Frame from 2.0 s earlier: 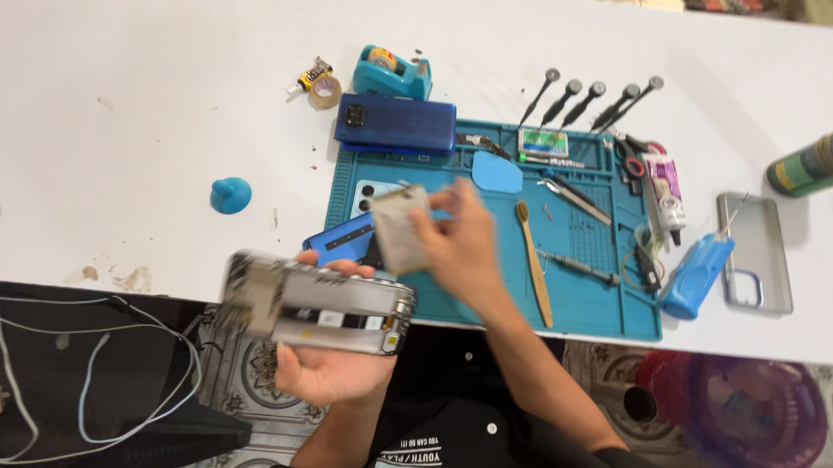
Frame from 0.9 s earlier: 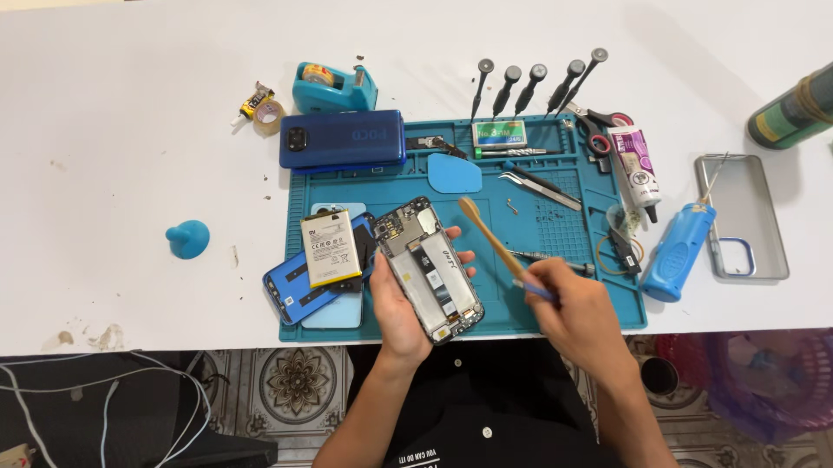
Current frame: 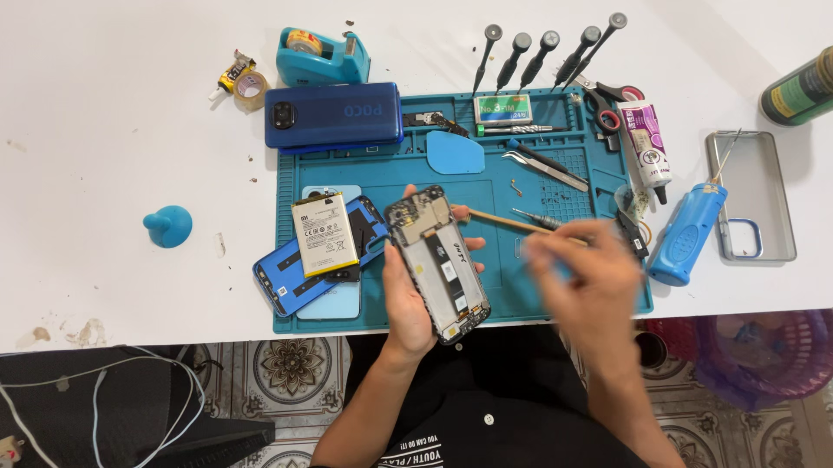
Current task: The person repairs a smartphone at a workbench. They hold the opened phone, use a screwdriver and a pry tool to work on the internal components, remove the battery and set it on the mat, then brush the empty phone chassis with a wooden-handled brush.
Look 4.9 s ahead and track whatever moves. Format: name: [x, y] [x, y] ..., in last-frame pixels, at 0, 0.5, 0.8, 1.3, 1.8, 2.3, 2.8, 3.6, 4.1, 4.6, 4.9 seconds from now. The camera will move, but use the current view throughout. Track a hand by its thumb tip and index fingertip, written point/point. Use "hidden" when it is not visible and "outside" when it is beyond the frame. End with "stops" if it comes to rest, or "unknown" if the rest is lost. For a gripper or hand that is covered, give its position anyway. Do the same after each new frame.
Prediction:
opened phone chassis: [437, 264] [419, 260] [416, 257] [413, 256] [443, 244] [437, 242] [436, 245] [440, 240] [424, 215] [431, 216] [464, 223]
thin blue pry tool: [560, 269] [522, 323] [510, 358] [504, 340] [505, 322] [516, 318] [502, 323] [518, 317] [552, 293] [529, 295] [536, 294]
left hand: [382, 241]/[414, 188] [354, 245]/[393, 193] [366, 247]/[404, 197] [353, 254]/[402, 204] [459, 261]/[416, 197] [450, 253]/[407, 199] [442, 257]/[435, 205] [475, 280]/[450, 209] [391, 236]/[436, 197] [402, 241]/[446, 202] [439, 253]/[462, 212]
right hand: [527, 249]/[532, 234] [480, 319]/[497, 310] [469, 337]/[488, 314] [458, 343]/[478, 280] [472, 301]/[483, 271] [482, 295]/[499, 277] [482, 298]/[491, 280] [497, 294]/[497, 279] [541, 305]/[527, 286] [511, 304]/[508, 290] [514, 301]/[508, 289]

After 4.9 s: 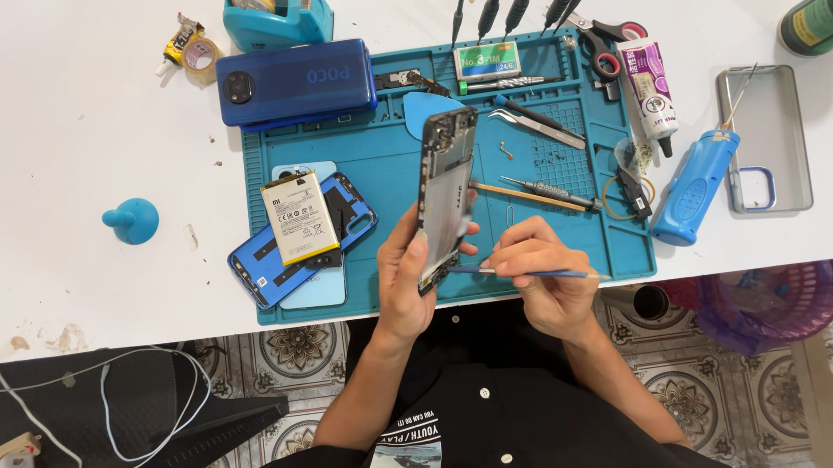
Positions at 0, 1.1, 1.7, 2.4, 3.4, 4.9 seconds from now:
opened phone chassis: [445, 199] [428, 198] [407, 200] [423, 217] [417, 211] [442, 223]
wooden-handled brush: [515, 194] [515, 194] [515, 194] [530, 196] [526, 193] [534, 179]
thin blue pry tool: [528, 273] [530, 266] [606, 197] [572, 201] [561, 195] [617, 202]
left hand: [418, 236]/[443, 186] [399, 226]/[430, 181] [391, 247]/[393, 167] [370, 253]/[415, 179] [443, 245]/[411, 178] [444, 234]/[441, 193]
right hand: [505, 282]/[497, 268] [521, 273]/[506, 263] [554, 217]/[570, 209] [540, 217]/[547, 203] [542, 216]/[535, 195] [589, 199]/[590, 195]

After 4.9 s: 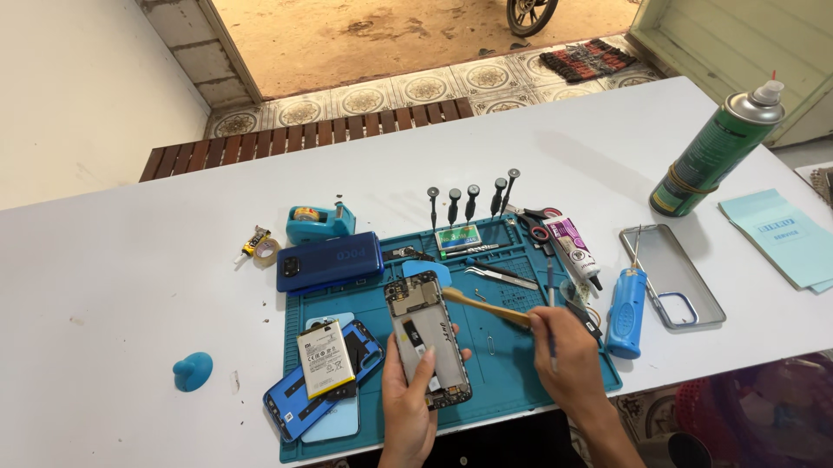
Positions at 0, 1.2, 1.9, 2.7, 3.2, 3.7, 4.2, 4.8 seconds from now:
opened phone chassis: [428, 341] [460, 351] [452, 345] [452, 344] [454, 346] [455, 346] [458, 348] [461, 349]
wooden-handled brush: [502, 313] [496, 324] [489, 323] [498, 316] [493, 324] [493, 334] [511, 310] [514, 310]
thin blue pry tool: [552, 319] [541, 331] [539, 321] [549, 322] [546, 326] [541, 335] [561, 321] [564, 323]
left hand: [430, 347]/[427, 321] [459, 359]/[456, 330] [452, 351]/[448, 323] [450, 352]/[449, 323] [453, 351]/[452, 325] [454, 353]/[451, 324] [455, 354]/[460, 328] [458, 354]/[460, 329]
right hand: [532, 318]/[533, 315] [515, 327]/[520, 327] [511, 324]/[518, 326] [518, 322]/[523, 325] [521, 323]/[526, 324] [518, 330]/[524, 335] [527, 319]/[528, 323] [529, 319]/[532, 324]

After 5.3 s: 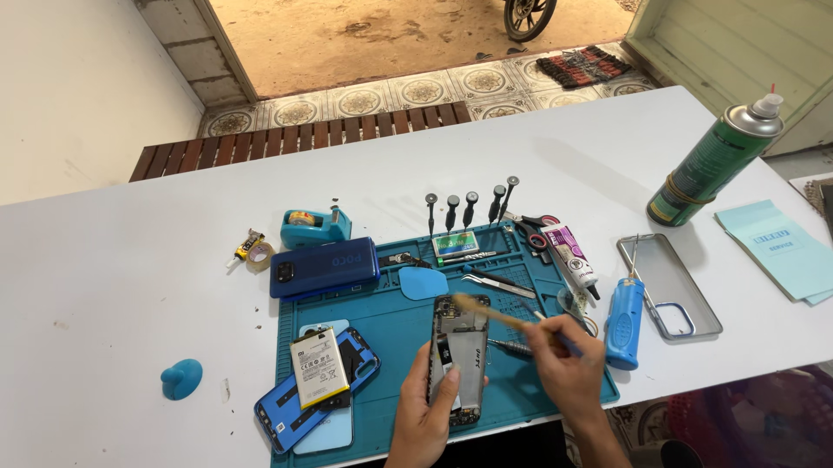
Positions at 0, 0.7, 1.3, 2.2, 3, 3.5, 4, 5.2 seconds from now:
wooden-handled brush: [509, 321] [496, 340] [494, 343] [492, 334] [497, 333] [491, 337] [508, 320] [488, 332]
thin blue pry tool: [558, 333] [548, 345] [539, 342] [543, 340] [546, 341] [540, 341] [558, 336] [539, 342]

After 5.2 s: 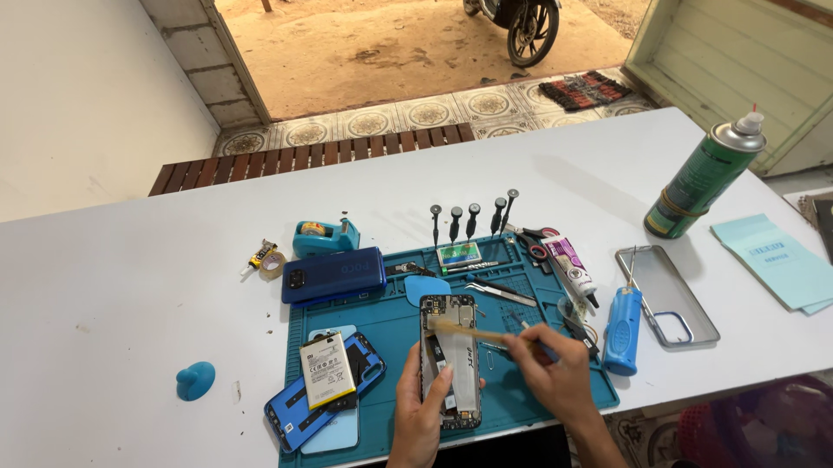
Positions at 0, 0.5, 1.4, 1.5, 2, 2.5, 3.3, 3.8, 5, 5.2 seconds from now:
opened phone chassis: [450, 361] [450, 361] [450, 360] [447, 359] [437, 354] [406, 349] [394, 344] [429, 353] [453, 367] [452, 365]
wooden-handled brush: [489, 335] [495, 332] [505, 329] [494, 336] [499, 332] [493, 343] [491, 345] [502, 332] [513, 322] [512, 323]
thin blue pry tool: [539, 344] [544, 342] [552, 341] [542, 344] [543, 340] [533, 343] [533, 343] [544, 338] [556, 337] [555, 337]
left hand: [449, 367]/[448, 339] [450, 366]/[449, 339] [450, 364]/[449, 338] [443, 359]/[449, 337] [424, 354]/[433, 332] [398, 360]/[391, 329] [427, 368]/[376, 333] [443, 370]/[425, 335] [464, 379]/[452, 347] [464, 379]/[453, 347]
right hand: [512, 337]/[517, 343] [517, 333]/[522, 342] [519, 332]/[521, 339] [513, 337]/[517, 344] [515, 332]/[518, 340] [502, 340]/[510, 348] [502, 344]/[509, 351] [513, 333]/[517, 343] [528, 327]/[529, 336] [526, 329]/[527, 338]

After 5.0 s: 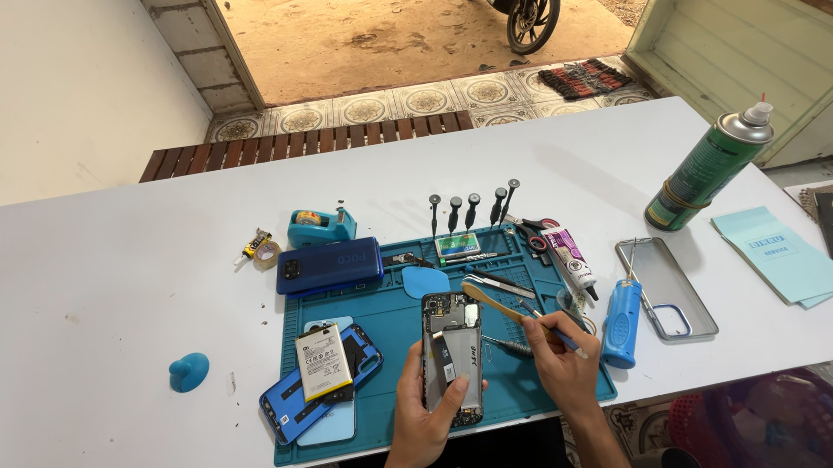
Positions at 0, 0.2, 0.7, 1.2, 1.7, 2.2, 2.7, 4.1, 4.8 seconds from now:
wooden-handled brush: [513, 315] [512, 316] [492, 339] [498, 331] [514, 315] [514, 312] [496, 330] [490, 342] [507, 322]
thin blue pry tool: [556, 330] [555, 330] [534, 339] [543, 334] [560, 330] [560, 329] [542, 336] [532, 340] [553, 333]
right hand: [528, 320]/[528, 329] [526, 322]/[526, 331] [504, 339]/[512, 347] [510, 329]/[517, 340] [529, 317]/[531, 329] [533, 319]/[533, 330] [511, 331]/[516, 341] [500, 341]/[511, 349] [521, 324]/[523, 335]

